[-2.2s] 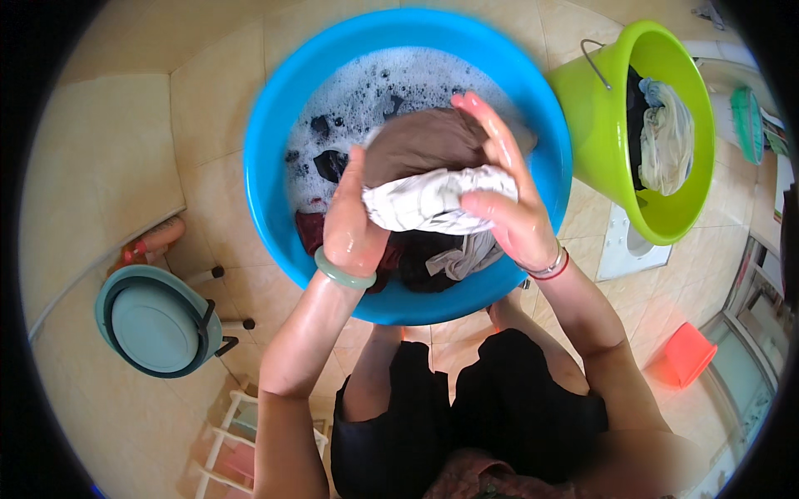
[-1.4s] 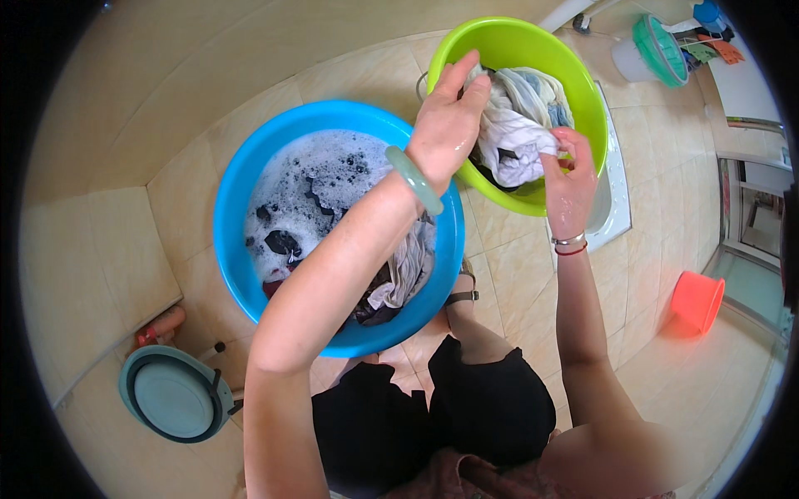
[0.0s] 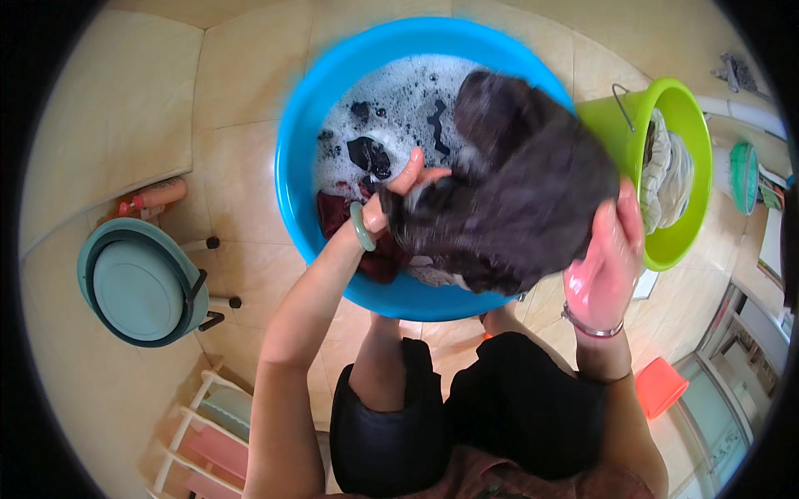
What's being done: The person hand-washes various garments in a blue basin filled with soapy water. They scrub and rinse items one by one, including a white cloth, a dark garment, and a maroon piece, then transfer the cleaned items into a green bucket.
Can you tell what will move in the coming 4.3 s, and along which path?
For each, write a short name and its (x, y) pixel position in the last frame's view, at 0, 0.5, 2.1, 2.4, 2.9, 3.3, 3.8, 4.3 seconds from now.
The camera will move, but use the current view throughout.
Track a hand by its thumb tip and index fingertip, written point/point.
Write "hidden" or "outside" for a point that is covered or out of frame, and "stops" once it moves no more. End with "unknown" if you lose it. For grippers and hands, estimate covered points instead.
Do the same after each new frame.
dark brown garment: (518, 200) (444, 142) (430, 158) (444, 160) (440, 130) (425, 161) (415, 163) (440, 155)
left hand: (420, 154)/(452, 168) (378, 128)/(376, 117) (398, 132)/(425, 133) (403, 128)/(421, 130) (427, 127)/(408, 108) (397, 110)/(416, 93) (403, 125)/(428, 120) (400, 117)/(422, 117)
right hand: (597, 202)/(600, 195) (488, 138)/(503, 106) (414, 171)/(423, 169) (466, 111)/(471, 114) (452, 127)/(452, 110) (397, 242)/(387, 223) (383, 188)/(409, 184) (462, 103)/(466, 109)

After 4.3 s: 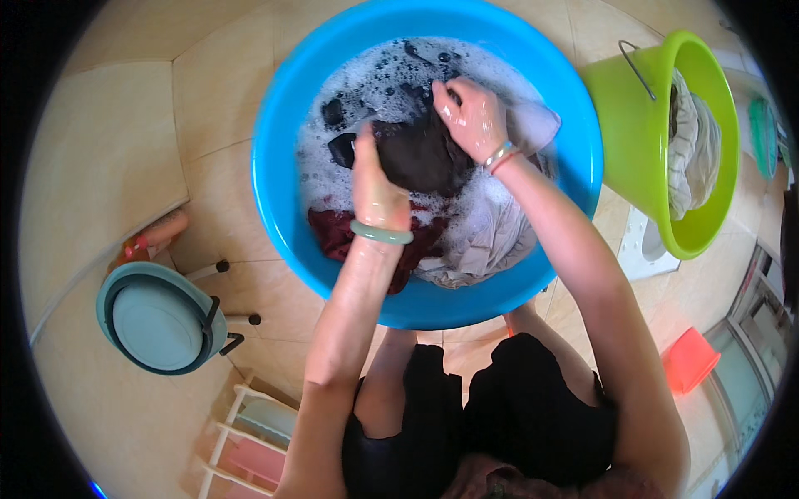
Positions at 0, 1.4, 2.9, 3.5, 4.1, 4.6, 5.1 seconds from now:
dark brown garment: (422, 152) (385, 164) (379, 165) (401, 172) (397, 136) (376, 165) (397, 156)
left hand: (363, 122)/(392, 114) (334, 132)/(378, 110) (311, 112)/(344, 94) (354, 129)/(372, 126) (366, 125)/(365, 114) (328, 122)/(360, 98) (354, 139)/(381, 129)
right hand: (435, 89)/(443, 94) (335, 209)/(360, 204) (332, 268)/(336, 261) (397, 117)/(410, 118) (426, 119)/(424, 107) (330, 269)/(337, 260) (342, 186)/(360, 186)

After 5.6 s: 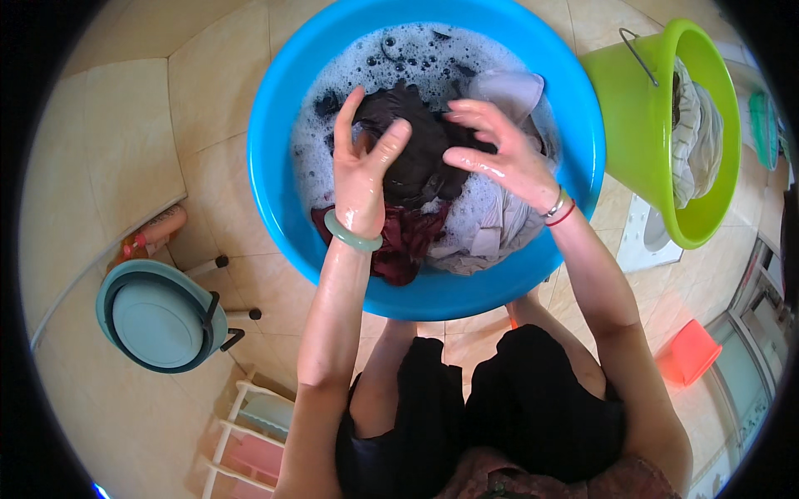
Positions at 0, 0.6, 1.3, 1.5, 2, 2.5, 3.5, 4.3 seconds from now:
dark brown garment: (412, 147) (457, 149) (481, 139) (478, 117) (475, 125) (482, 149) (394, 116) (460, 108)
left hand: (404, 125)/(365, 90) (358, 146)/(370, 133) (513, 217)/(538, 176) (507, 200)/(511, 140) (478, 171)/(472, 138) (539, 217)/(546, 181) (256, 155)/(302, 111) (378, 142)/(379, 112)
right hand: (447, 157)/(455, 112) (557, 127)/(532, 112) (457, 147)/(445, 129) (481, 130)/(471, 93) (500, 111)/(475, 90) (485, 112)/(466, 89) (500, 122)/(517, 104) (527, 92)/(525, 77)

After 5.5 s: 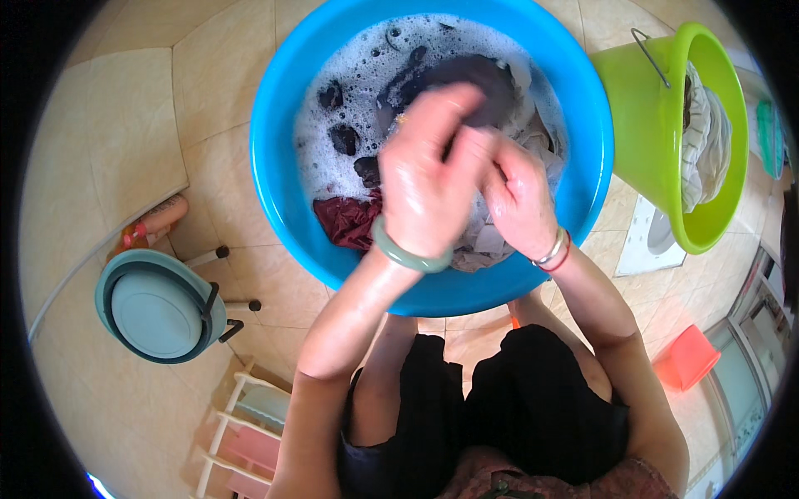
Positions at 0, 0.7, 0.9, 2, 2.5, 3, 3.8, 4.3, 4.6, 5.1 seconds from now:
dark brown garment: (468, 97) (534, 135) (502, 170) (431, 170) (473, 169) (404, 197) (409, 96) (387, 94) (384, 100) (395, 153)
left hand: (485, 125)/(475, 97) (533, 198)/(544, 164) (561, 269)/(554, 241) (456, 266)/(442, 255) (454, 260)/(443, 240) (356, 209)/(369, 176) (338, 131)/(288, 86) (406, 116)/(414, 86) (404, 116)/(404, 78) (382, 92)/(419, 118)
right hand: (469, 164)/(467, 158) (524, 122)/(516, 106) (496, 139)/(489, 116) (464, 142)/(477, 144) (522, 113)/(514, 102) (466, 80)/(429, 55) (469, 95)/(501, 57) (437, 98)/(445, 71) (425, 92)/(436, 78) (341, 246)/(339, 215)

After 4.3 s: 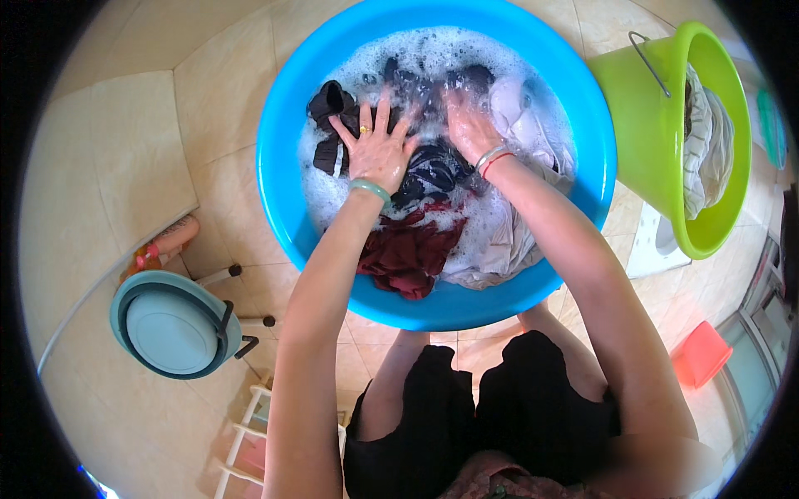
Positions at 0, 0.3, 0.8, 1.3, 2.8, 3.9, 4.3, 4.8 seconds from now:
dark brown garment: (387, 115) (384, 123) (397, 181) (403, 143) (430, 132) (382, 171) (392, 167) (410, 139)
left hand: (408, 136)/(413, 105) (405, 137)/(402, 99) (380, 119)/(418, 144) (364, 127)/(385, 119) (403, 125)/(425, 120) (329, 113)/(370, 90) (346, 128)/(377, 151) (356, 135)/(349, 122)
right hand: (437, 116)/(443, 88) (424, 112)/(434, 97) (349, 274)/(346, 245) (409, 111)/(423, 126) (465, 117)/(472, 124) (349, 268)/(319, 249) (361, 186)/(376, 177) (433, 127)/(432, 101)

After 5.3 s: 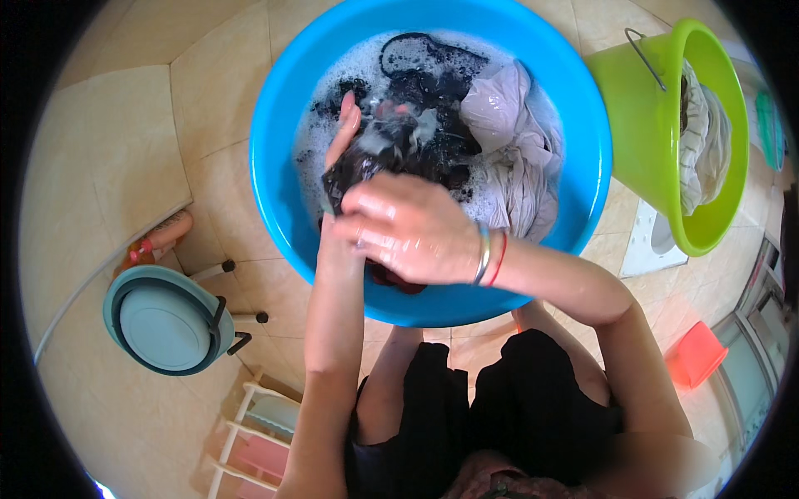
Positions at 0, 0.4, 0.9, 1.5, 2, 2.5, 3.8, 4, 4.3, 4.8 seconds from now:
dark brown garment: (381, 156) (380, 184) (406, 159) (411, 123) (419, 129) (430, 185) (468, 213) (472, 218) (478, 204) (474, 187)
left hand: (341, 111)/(377, 98) (324, 101)/(374, 132) (345, 116)/(371, 142) (429, 160)/(409, 94) (396, 155)/(373, 143) (396, 148)/(430, 133) (469, 165)/(501, 181) (465, 156)/(513, 188) (518, 211)/(508, 195) (499, 200)/(480, 180)
right hand: (361, 237)/(348, 223) (332, 241)/(339, 217) (416, 106)/(424, 108) (451, 126)/(429, 94) (438, 127)/(436, 120) (472, 189)/(477, 129) (520, 141)/(446, 92) (510, 143)/(451, 106) (460, 139)/(434, 140) (447, 120)/(451, 159)

